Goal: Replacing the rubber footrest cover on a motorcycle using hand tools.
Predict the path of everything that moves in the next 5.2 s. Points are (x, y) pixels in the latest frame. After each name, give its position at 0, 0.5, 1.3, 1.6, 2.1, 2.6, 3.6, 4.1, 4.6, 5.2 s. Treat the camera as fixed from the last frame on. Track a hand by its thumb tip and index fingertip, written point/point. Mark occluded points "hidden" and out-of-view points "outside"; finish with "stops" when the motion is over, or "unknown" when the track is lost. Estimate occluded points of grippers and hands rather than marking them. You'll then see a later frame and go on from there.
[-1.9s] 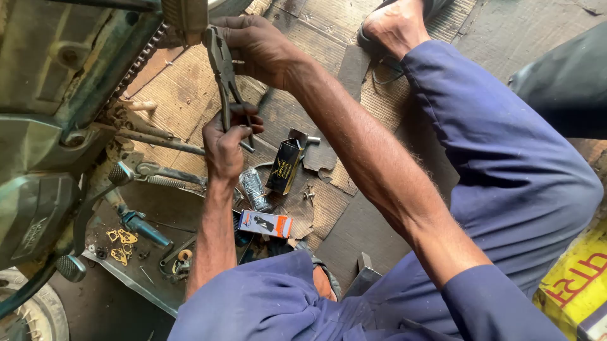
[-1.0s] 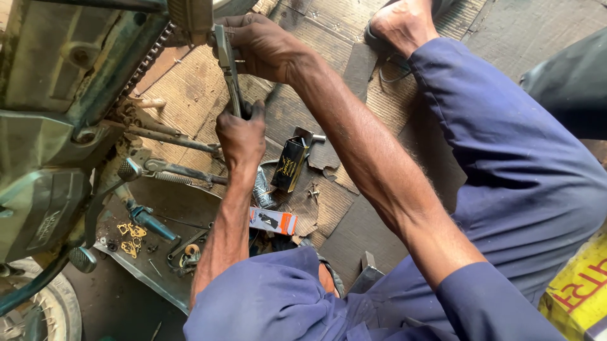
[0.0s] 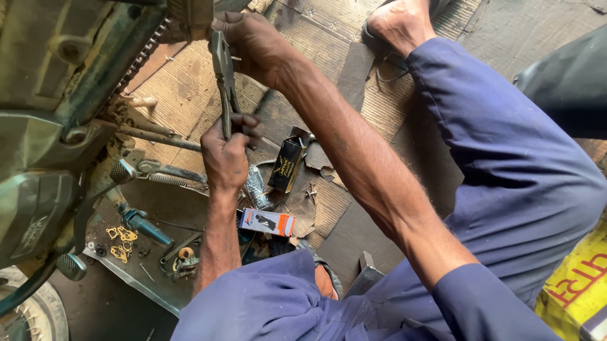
steel combination pliers: (224, 78) (220, 101) (202, 106) (201, 107) (325, 174) (303, 243) stops
left hand: (241, 134)/(253, 124) (240, 141)/(242, 117) (231, 148)/(231, 121) (231, 144)/(232, 125) (323, 184)/(324, 178) (300, 182)/(306, 173) (138, 84)/(138, 65) (148, 57)/(152, 46) unknown
right hand: (212, 26)/(207, 34) (216, 38)/(218, 52) (279, 57)/(272, 63) (254, 47)/(255, 21) (210, 56)/(207, 18) outside (114, 1)/(167, 36) (131, 7)/(180, 28) (129, 65)/(147, 68) (184, 44)/(195, 50)

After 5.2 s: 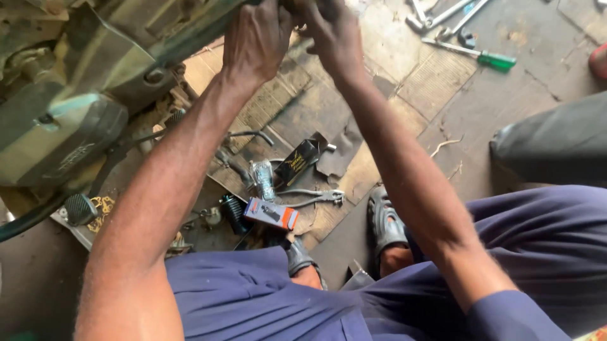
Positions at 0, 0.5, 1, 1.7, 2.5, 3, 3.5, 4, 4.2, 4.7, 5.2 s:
steel combination pliers: (316, 198) (316, 198) (303, 188) (277, 131) (415, 40) (396, 42) (354, 21) (363, 18) (361, 14) (365, 13) (327, 35)
left hand: (282, 11)/(281, 10) (292, 30)/(279, 48) (281, 77)/(264, 82) (253, 77)/(251, 82) (216, 49)/(207, 42) (207, 53)/(199, 48) (211, 61)/(207, 56) (211, 67)/(204, 62) (211, 68)/(206, 68) (212, 65)/(207, 62) (242, 89)/(225, 80)
right hand: (308, 13)/(302, 23) (309, 201)/(303, 183) (318, 188)/(315, 177) (241, 153)/(232, 136) (332, 61)/(326, 66) (315, 73)/(311, 69) (293, 78)/(287, 75) (289, 74)/(288, 58) (285, 78)/(286, 56) (285, 74)/(291, 56) (269, 80)/(254, 75)

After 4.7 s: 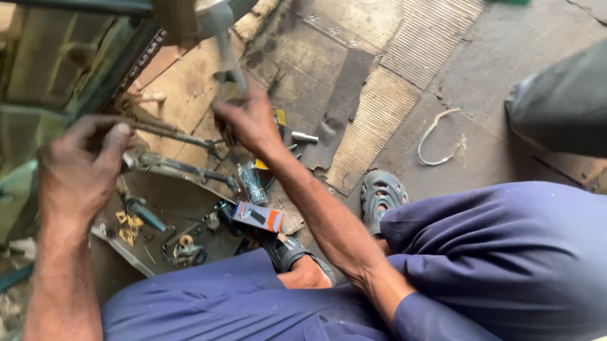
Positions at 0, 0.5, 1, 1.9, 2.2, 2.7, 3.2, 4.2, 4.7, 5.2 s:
steel combination pliers: (226, 52) (203, 87) (138, 113) (142, 90) (119, 71) (126, 65) (130, 69) (144, 81) (147, 91) (142, 99)
worn ribbed rubber footrest: (177, 19) (177, 19) (177, 19) (177, 19) (177, 19) (177, 19) (177, 19) (198, 25) (199, 28) (192, 20)
left hand: (125, 131)/(124, 125) (162, 144)/(149, 135) (189, 177)/(174, 145) (128, 138)/(123, 117) (84, 79)/(74, 85) (97, 75)/(82, 60) (90, 75)/(76, 68) (92, 94)/(83, 104) (88, 105)/(97, 118) (145, 155)/(164, 127)
right hand: (214, 104)/(220, 78) (198, 117)/(191, 108) (167, 157)/(153, 127) (170, 105)/(164, 81) (178, 91)/(164, 77) (186, 85)/(175, 68) (190, 79)/(179, 71) (202, 3)/outside (205, 16)/outside (192, 15)/outside

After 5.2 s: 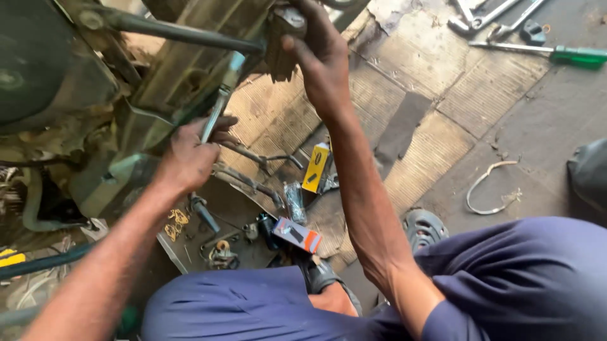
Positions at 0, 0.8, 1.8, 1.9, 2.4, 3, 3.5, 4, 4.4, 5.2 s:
steel combination pliers: (221, 99) (249, 113) (271, 74) (272, 73) (263, 69) (259, 68) (246, 74) (244, 79) (248, 89) (251, 73)
worn ribbed rubber footrest: (285, 43) (273, 38) (264, 25) (263, 25) (262, 24) (259, 29) (247, 19) (251, 34) (253, 22) (270, 31)
left hand: (213, 146)/(232, 125) (240, 166)/(234, 146) (291, 131)/(277, 98) (293, 127)/(288, 116) (289, 124)/(283, 134) (263, 113)/(261, 107) (249, 127)/(253, 126) (235, 131)/(237, 130) (254, 126)/(259, 120) (248, 115)/(244, 109)
right hand: (284, 38)/outside (244, 112)/(245, 97) (252, 21)/outside (251, 25)/outside (248, 28)/outside (239, 36)/(249, 4) (231, 23)/(228, 1) (227, 24)/(229, 0) (232, 22)/outside (246, 25)/outside

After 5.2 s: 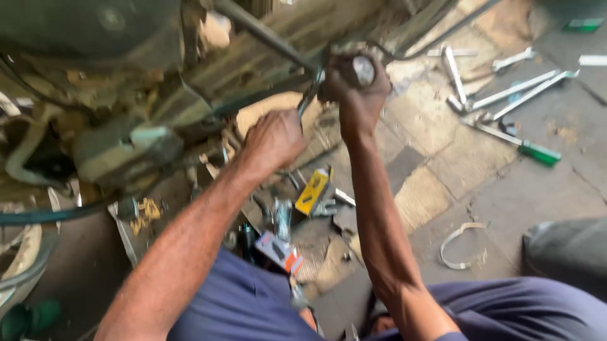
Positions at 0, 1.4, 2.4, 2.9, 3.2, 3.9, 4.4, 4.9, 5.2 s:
steel combination pliers: (308, 99) (312, 98) (311, 108) (309, 109) (306, 109) (300, 111) (325, 104) (300, 106) (272, 118)
worn ribbed rubber footrest: (353, 74) (358, 50) (356, 73) (354, 78) (356, 62) (348, 67) (358, 70) stops
left hand: (293, 132)/(289, 127) (305, 146)/(304, 137) (299, 140)/(295, 145) (300, 137)/(297, 140) (293, 138)/(297, 139) (295, 137)/(299, 135) (312, 147)/(305, 138) (281, 143)/(277, 150) (264, 126)/(258, 124)
right hand: (333, 63)/(345, 44) (339, 57)/(355, 33) (335, 74)/(349, 57) (338, 74)/(353, 59) (336, 69)/(352, 47) (323, 68)/(343, 36) (308, 105)/(301, 113) (280, 106)/(277, 108) (275, 97)/(265, 103)

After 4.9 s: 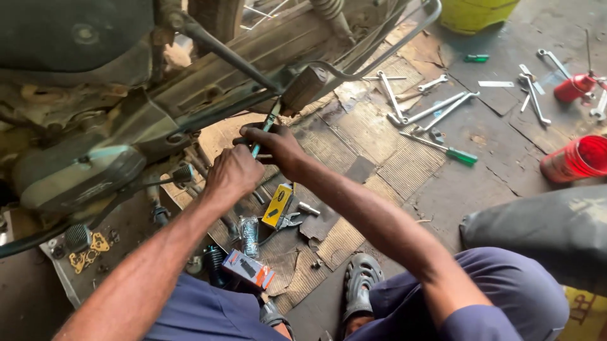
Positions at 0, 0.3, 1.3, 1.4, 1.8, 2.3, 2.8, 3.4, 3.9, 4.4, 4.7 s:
steel combination pliers: (266, 128) (240, 141) (227, 98) (231, 118) (285, 197) (306, 189) (293, 232) (283, 267) stops
worn ribbed rubber footrest: (303, 89) (303, 89) (317, 99) (314, 105) (332, 141) (348, 195) (348, 195) (348, 195) (348, 195) (348, 195) hidden
black and yellow carton: (278, 206) (278, 206) (278, 206) (278, 206) (278, 206) (279, 202) (280, 199) (257, 195) stops
new footrest in clear plastic wrap: (249, 236) (249, 236) (249, 236) (249, 236) (249, 236) (249, 236) hidden hidden (246, 241) (249, 189) (235, 175)
left hand: (249, 165)/(245, 173) (231, 151)/(226, 150) (209, 132)/(210, 137) (206, 156)/(217, 157) (263, 209)/(261, 210) (294, 207)/(286, 199) (269, 240)/(268, 240) (232, 209)/(226, 200) (231, 199)/(222, 194) (250, 186)/(249, 173) (269, 192)/(261, 157)
right hand: (246, 130)/(243, 133) (241, 124)/(231, 130) (310, 101)/(316, 82) (314, 100)/(316, 85) (320, 139)/(326, 136) (347, 173)/(350, 169) (286, 197)/(283, 192) (246, 248)/(252, 215) (256, 233)/(256, 220) (273, 200)/(273, 198) (273, 166)/(275, 162)

